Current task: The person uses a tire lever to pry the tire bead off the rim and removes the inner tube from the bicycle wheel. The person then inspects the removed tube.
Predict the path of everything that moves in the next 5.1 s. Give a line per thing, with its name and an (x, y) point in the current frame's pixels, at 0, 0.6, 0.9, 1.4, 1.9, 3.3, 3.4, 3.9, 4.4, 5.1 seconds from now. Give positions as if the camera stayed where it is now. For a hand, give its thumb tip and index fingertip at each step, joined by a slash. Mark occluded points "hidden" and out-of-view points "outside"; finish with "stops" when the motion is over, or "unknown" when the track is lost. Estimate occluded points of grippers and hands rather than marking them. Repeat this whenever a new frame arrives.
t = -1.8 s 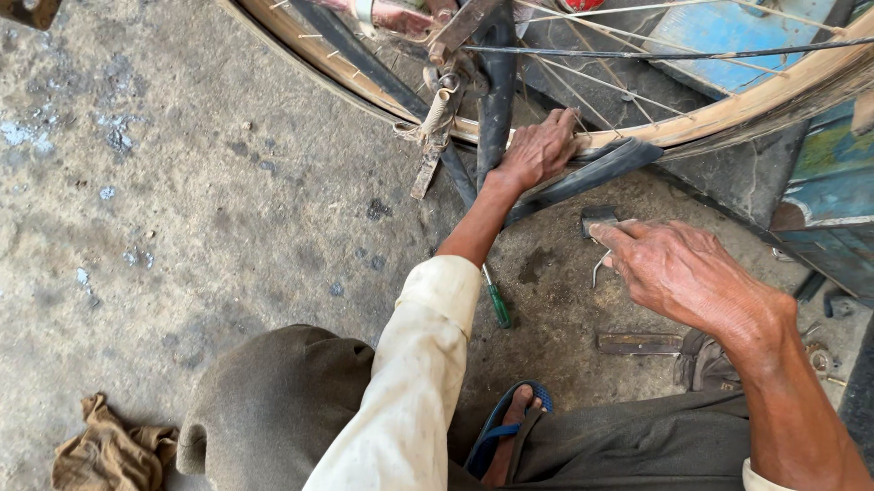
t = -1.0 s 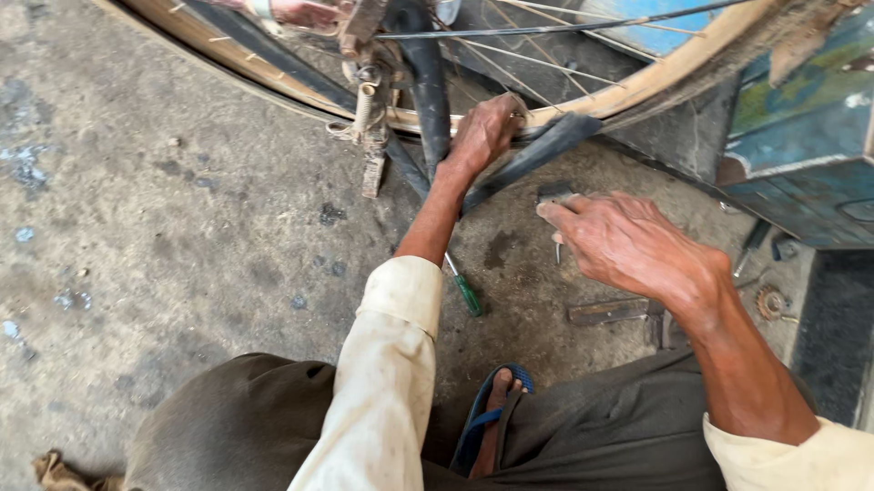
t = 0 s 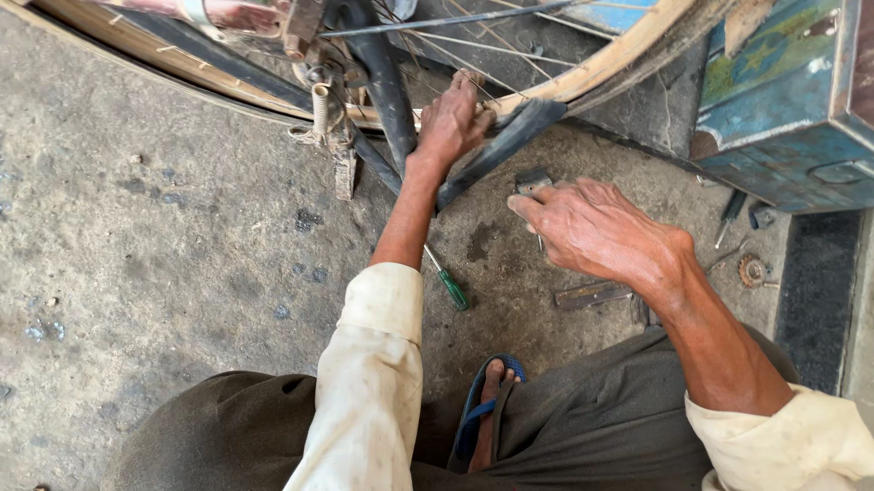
left hand: (482, 109)/(475, 98) (493, 107)/(481, 108) (491, 103)/(485, 106) (499, 105)/(482, 96) (500, 109)/(483, 84) (490, 109)/(476, 98) (486, 107)/(475, 94) (487, 94)/(473, 95) (498, 100)/(480, 96) (492, 80)/(476, 79)
right hand: (552, 232)/(518, 198) (559, 230)/(525, 200) (562, 234)/(523, 196) (557, 235)/(516, 196) (548, 230)/(515, 200) (600, 204)/(580, 172) (604, 205)/(580, 174) (603, 208)/(575, 171) (602, 206)/(569, 174) (588, 199)/(570, 147)

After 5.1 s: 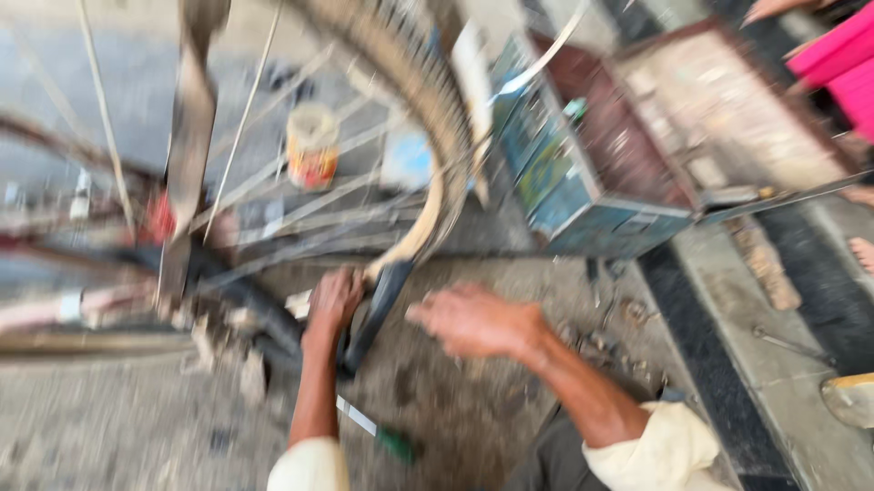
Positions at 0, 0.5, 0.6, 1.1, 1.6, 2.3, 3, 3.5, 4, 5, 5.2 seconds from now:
black rubber inner tube: (280, 327) (280, 327) (280, 327) (280, 327) (280, 327) (280, 327) (280, 327) (280, 327) (280, 327) (280, 327) (319, 343)
left hand: (361, 274)/(350, 277) (364, 273)/(355, 279) (365, 282)/(360, 281) (370, 290)/(364, 289) (370, 291)/(372, 290) (369, 293)/(372, 299) (368, 289)/(372, 290) (363, 287)/(367, 296) (361, 283)/(366, 298) (428, 357)/(423, 351) (390, 335)/(383, 321)
right hand: (451, 343)/(418, 312) (458, 336)/(435, 319) (456, 341)/(430, 323) (464, 359)/(432, 342) (453, 354)/(425, 345) (453, 346)/(420, 330) (456, 344)/(422, 328) (453, 341)/(420, 327) (451, 339)/(421, 327) (491, 378)/(484, 370) (504, 361)/(493, 345)

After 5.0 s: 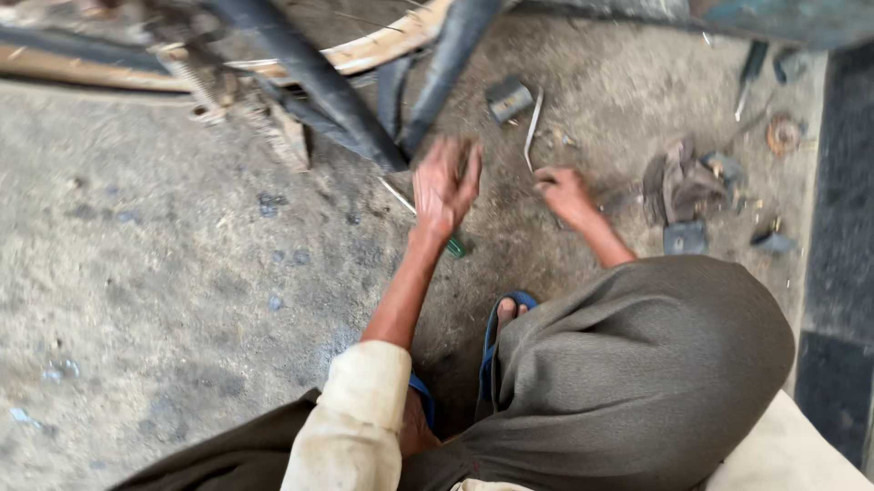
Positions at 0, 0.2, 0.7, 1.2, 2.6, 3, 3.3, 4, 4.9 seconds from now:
black rubber inner tube: (341, 102) (352, 96) (430, 122) (355, 99) (345, 116) (339, 118) (346, 111) (365, 118) (367, 125)
bicycle wheel with worn tire: (396, 45) (396, 45) (396, 45) (391, 69) (378, 80) (381, 83) (394, 74) (412, 82) (437, 83)
left hand: (475, 151)/(471, 142) (431, 112)/(425, 90) (558, 154)/(559, 144) (432, 127)/(407, 79) (415, 118)/(394, 100) (395, 131)/(373, 102) (402, 127)/(381, 96) (418, 132)/(388, 98) (423, 140)/(401, 108)
right hand: (540, 187)/(536, 176) (566, 174)/(558, 152) (436, 121)/(420, 93) (428, 110)/(412, 76) (409, 148)/(385, 99) (403, 159)/(379, 102) (401, 154)/(378, 102) (393, 160)/(375, 103) (392, 144)/(393, 118)

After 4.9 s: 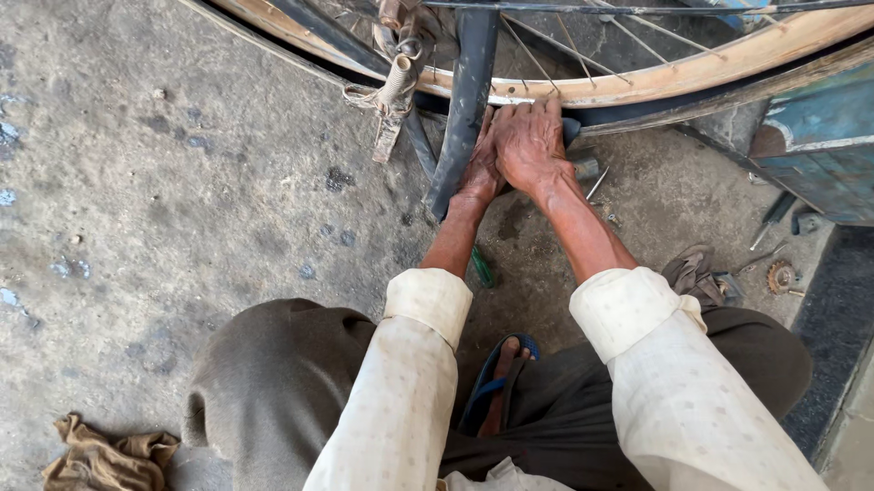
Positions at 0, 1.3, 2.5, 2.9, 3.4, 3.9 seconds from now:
black rubber inner tube: (466, 116) (467, 121) (475, 121) (472, 124) (462, 133) (468, 154)
left hand: (512, 149)/(505, 114) (516, 141)/(521, 110) (511, 143)/(515, 111) (494, 138)/(505, 111) (443, 136)/(451, 123) (496, 144)/(501, 139)
right hand: (507, 140)/(516, 119) (522, 134)/(530, 117) (530, 147)/(535, 122) (523, 156)/(528, 130) (568, 148)/(557, 146) (614, 216)/(588, 200)

